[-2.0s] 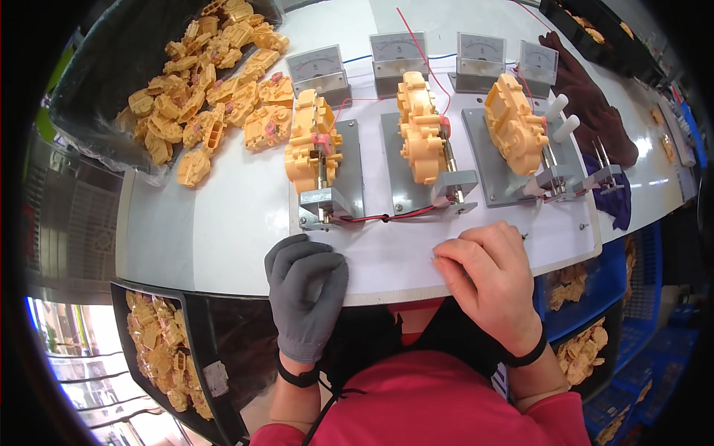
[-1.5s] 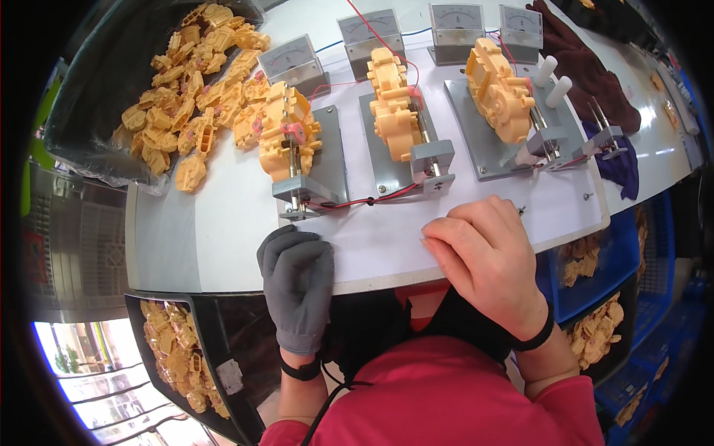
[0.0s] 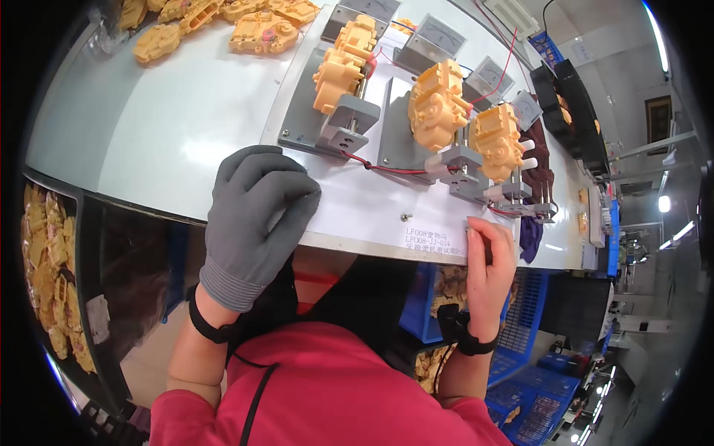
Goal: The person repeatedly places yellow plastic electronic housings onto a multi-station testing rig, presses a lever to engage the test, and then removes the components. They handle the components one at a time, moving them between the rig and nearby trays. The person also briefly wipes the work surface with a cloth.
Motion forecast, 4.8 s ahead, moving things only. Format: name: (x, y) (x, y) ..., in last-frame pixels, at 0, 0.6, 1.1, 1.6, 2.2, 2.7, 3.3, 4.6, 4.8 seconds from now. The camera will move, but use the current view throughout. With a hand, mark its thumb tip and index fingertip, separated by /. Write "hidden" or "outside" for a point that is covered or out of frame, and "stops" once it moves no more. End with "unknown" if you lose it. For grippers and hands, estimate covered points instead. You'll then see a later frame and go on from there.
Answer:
yellow plastic gearbox housing: (344, 65) (344, 65) (344, 65) (344, 65) (344, 65) (344, 65) (344, 65) (406, 20) (147, 22)
left hand: (303, 200)/(304, 188) (309, 204)/(307, 191) (311, 199)/(307, 188) (305, 198)/(305, 188) (304, 199)/(304, 186) (278, 204)/(278, 190) (298, 203)/(298, 189) outside outside
right hand: (473, 235)/(475, 224) (477, 235)/(477, 232) (479, 232)/(477, 229) (492, 234)/(490, 224) (419, 243)/(424, 234) (388, 232)/(402, 221) (414, 229)/(419, 219) (338, 181)/(355, 131) (345, 185)/(363, 134)

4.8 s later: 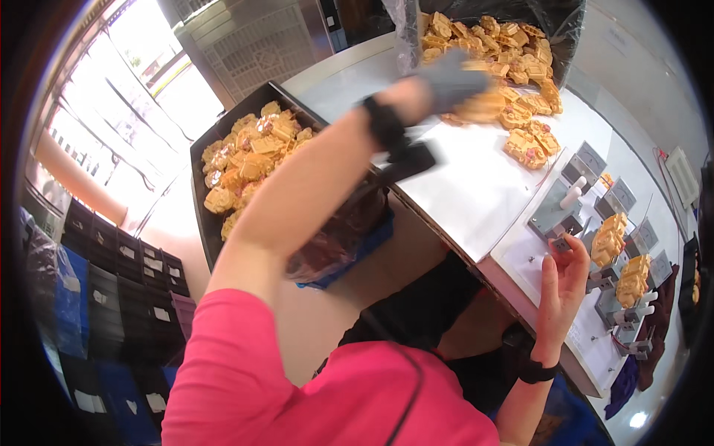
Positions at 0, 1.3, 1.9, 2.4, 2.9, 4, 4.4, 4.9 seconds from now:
yellow plastic gearbox housing: (608, 240) (608, 240) (608, 240) (608, 240) (608, 240) (608, 240) (595, 231) (397, 83)
left hand: (483, 87)/(479, 79) (515, 225)/(537, 199) (507, 214)/(517, 194) (511, 215)/(520, 195) (507, 217)/(522, 198) (561, 202)/(573, 176) (616, 245)/(612, 204) (384, 88)/(391, 74)
right hand: (546, 261)/(566, 236) (561, 307)/(566, 305) (555, 304)/(564, 300) (556, 304)/(564, 302) (554, 306)/(563, 303) (572, 297)/(601, 277) (568, 302)/(591, 279) (570, 316)/(596, 290)

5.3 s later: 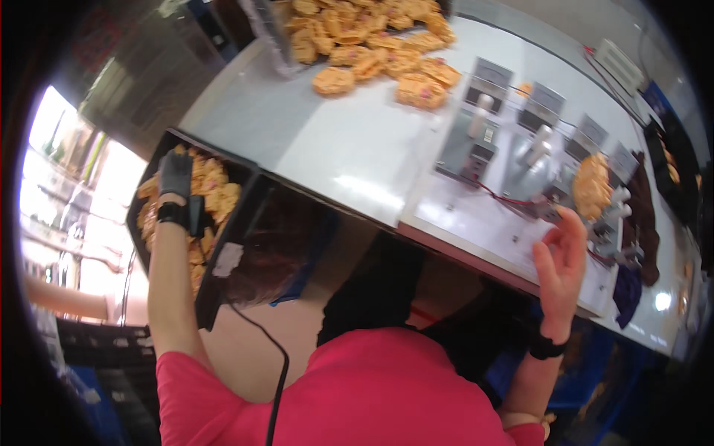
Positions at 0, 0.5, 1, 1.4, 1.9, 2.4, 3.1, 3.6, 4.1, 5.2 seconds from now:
left hand: (183, 152)/(181, 144) (421, 161)/(423, 125) (415, 167)/(420, 145) (393, 159)/(396, 146) (387, 145)/(380, 121) (399, 150)/(401, 139) (413, 162)/(418, 150) (420, 168)/(427, 137) stops
right hand: (532, 248)/(556, 210) (562, 267)/(567, 264) (556, 270)/(564, 264) (553, 265)/(562, 263) (553, 260)/(560, 264) (556, 262)/(562, 264) (555, 268)/(569, 264) (584, 265)/(607, 244) (592, 264)/(610, 249) (564, 278)/(569, 271)

